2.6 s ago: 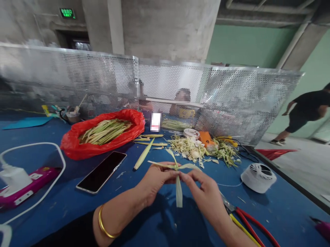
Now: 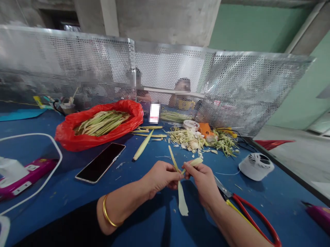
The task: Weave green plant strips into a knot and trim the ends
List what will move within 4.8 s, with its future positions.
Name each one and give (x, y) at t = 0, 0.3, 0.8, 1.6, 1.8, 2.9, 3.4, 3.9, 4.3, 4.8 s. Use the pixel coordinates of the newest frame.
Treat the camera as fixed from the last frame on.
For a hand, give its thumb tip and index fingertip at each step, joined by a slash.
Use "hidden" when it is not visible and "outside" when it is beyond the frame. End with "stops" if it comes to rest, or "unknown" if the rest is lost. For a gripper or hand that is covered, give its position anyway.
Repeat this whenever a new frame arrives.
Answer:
pale green woven plant strips: (181, 174) (181, 177) (184, 182) (177, 161) (177, 164) (172, 162) (172, 162) (179, 175) (177, 178) (181, 181)
left hand: (188, 176)/(183, 180) (187, 178)/(183, 184) (189, 185)/(184, 195) (178, 158)/(182, 159) (180, 160)/(183, 163) (175, 158)/(176, 158) (176, 162)/(176, 161) (187, 176)/(185, 179) (188, 187)/(186, 191) (188, 183)/(188, 189)
right hand: (182, 162)/(185, 172) (187, 159)/(191, 151) (182, 167)/(185, 177) (180, 166)/(178, 173) (183, 166)/(181, 175) (182, 166)/(180, 167) (196, 154)/(184, 161) (182, 163)/(186, 174) (178, 171)/(175, 173) (181, 167)/(178, 170)

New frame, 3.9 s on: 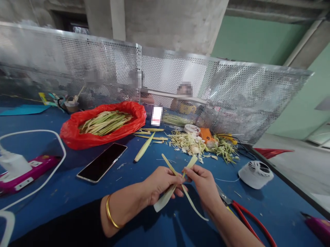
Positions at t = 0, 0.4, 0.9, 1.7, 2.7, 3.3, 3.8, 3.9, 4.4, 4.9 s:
pale green woven plant strips: (181, 178) (178, 182) (182, 185) (173, 163) (175, 167) (174, 167) (173, 168) (174, 166) (170, 164) (181, 178)
left hand: (188, 180)/(187, 183) (189, 191)/(187, 195) (189, 187)/(190, 194) (177, 159)/(179, 161) (179, 171)/(180, 164) (181, 169)/(180, 165) (180, 166)/(178, 164) (180, 164)/(179, 162) (174, 161)/(173, 160) (187, 178)/(189, 181)
right hand: (184, 167)/(188, 178) (179, 175)/(177, 176) (183, 171)/(180, 173) (189, 169)/(186, 166) (174, 182)/(176, 195) (183, 171)/(182, 177) (187, 174)/(184, 185) (188, 171)/(186, 181) (181, 174)/(181, 187) (185, 165)/(188, 177)

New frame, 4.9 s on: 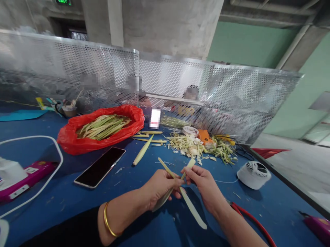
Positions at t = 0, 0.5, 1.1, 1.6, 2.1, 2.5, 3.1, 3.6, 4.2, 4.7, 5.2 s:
pale green woven plant strips: (180, 180) (172, 165) (180, 166) (183, 169) (176, 166) (179, 170) (174, 168) (181, 183) (177, 173) (182, 175) (187, 176)
left hand: (186, 181)/(188, 184) (169, 152)/(178, 163) (168, 147)/(183, 163) (172, 153)/(182, 166) (179, 164)/(182, 164) (182, 168)/(186, 170) (179, 164)/(180, 168) (189, 192)/(188, 201) (182, 165)/(185, 175) (186, 171)/(190, 178) (177, 159)/(184, 169)
right hand: (184, 167)/(187, 179) (192, 160)/(186, 163) (190, 167)/(184, 168) (196, 165)/(186, 164) (197, 160)/(198, 152) (180, 175)/(173, 176) (190, 166)/(189, 173) (182, 178)/(183, 186) (183, 180)/(176, 173) (186, 167)/(185, 173) (190, 167)/(190, 174)

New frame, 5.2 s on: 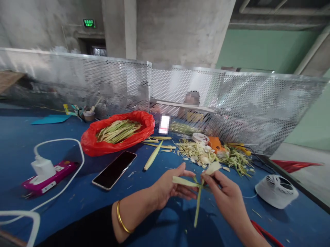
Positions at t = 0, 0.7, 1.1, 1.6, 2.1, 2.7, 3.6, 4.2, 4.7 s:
pale green woven plant strips: (201, 185) (195, 197) (189, 181) (190, 178) (191, 182) (190, 183) (190, 180) (192, 182) (196, 183)
left hand: (189, 166)/(197, 177) (204, 197)/(199, 210) (198, 182)/(197, 186) (197, 179)/(196, 179) (200, 185)/(199, 183) (198, 185)/(195, 181) (193, 184)/(193, 183) (194, 184)/(190, 187) (199, 189)/(194, 193)
right hand: (204, 176)/(203, 183) (201, 179)/(201, 183) (195, 187)/(190, 187) (196, 185)/(187, 183) (192, 186)/(191, 193) (193, 180)/(194, 186) (197, 180)/(195, 186) (199, 181)/(198, 186) (201, 177)/(199, 181)

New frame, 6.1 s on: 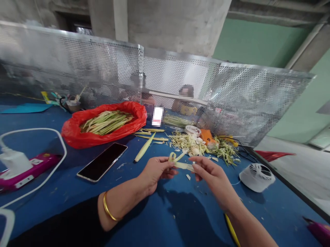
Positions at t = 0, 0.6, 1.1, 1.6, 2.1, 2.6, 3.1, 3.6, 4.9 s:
pale green woven plant strips: (175, 163) (180, 169) (181, 171) (183, 174) (182, 174) (185, 182) (189, 196) (192, 200) (175, 167)
left hand: (178, 164)/(177, 163) (181, 170)/(182, 170) (181, 174)/(184, 172) (181, 176)/(184, 175) (179, 177)/(184, 178) (180, 186)/(185, 193) (188, 203)/(187, 207) (195, 211)/(190, 212) (184, 165)/(182, 170)
right hand: (192, 163)/(189, 162) (192, 163)/(190, 162) (183, 168)/(187, 174) (184, 174)/(188, 178) (182, 171)/(186, 173) (187, 170)/(187, 177) (186, 168)/(186, 175) (181, 170)/(183, 177) (190, 163)/(189, 168)

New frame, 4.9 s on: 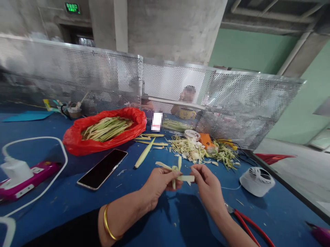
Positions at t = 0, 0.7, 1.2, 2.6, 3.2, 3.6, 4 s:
pale green woven plant strips: (176, 173) (178, 170) (176, 167) (173, 172) (178, 184) stops
left hand: (184, 171)/(183, 176) (184, 167)/(184, 179) (184, 170)/(182, 170) (179, 172)/(176, 172) (183, 182)/(180, 191) (182, 190)/(181, 194) (182, 183)/(184, 193)
right hand: (191, 168)/(190, 173) (176, 179)/(174, 193) (177, 187)/(174, 200) (183, 176)/(184, 187) (180, 175)/(181, 186) (182, 175)/(184, 184) (187, 170)/(185, 165)

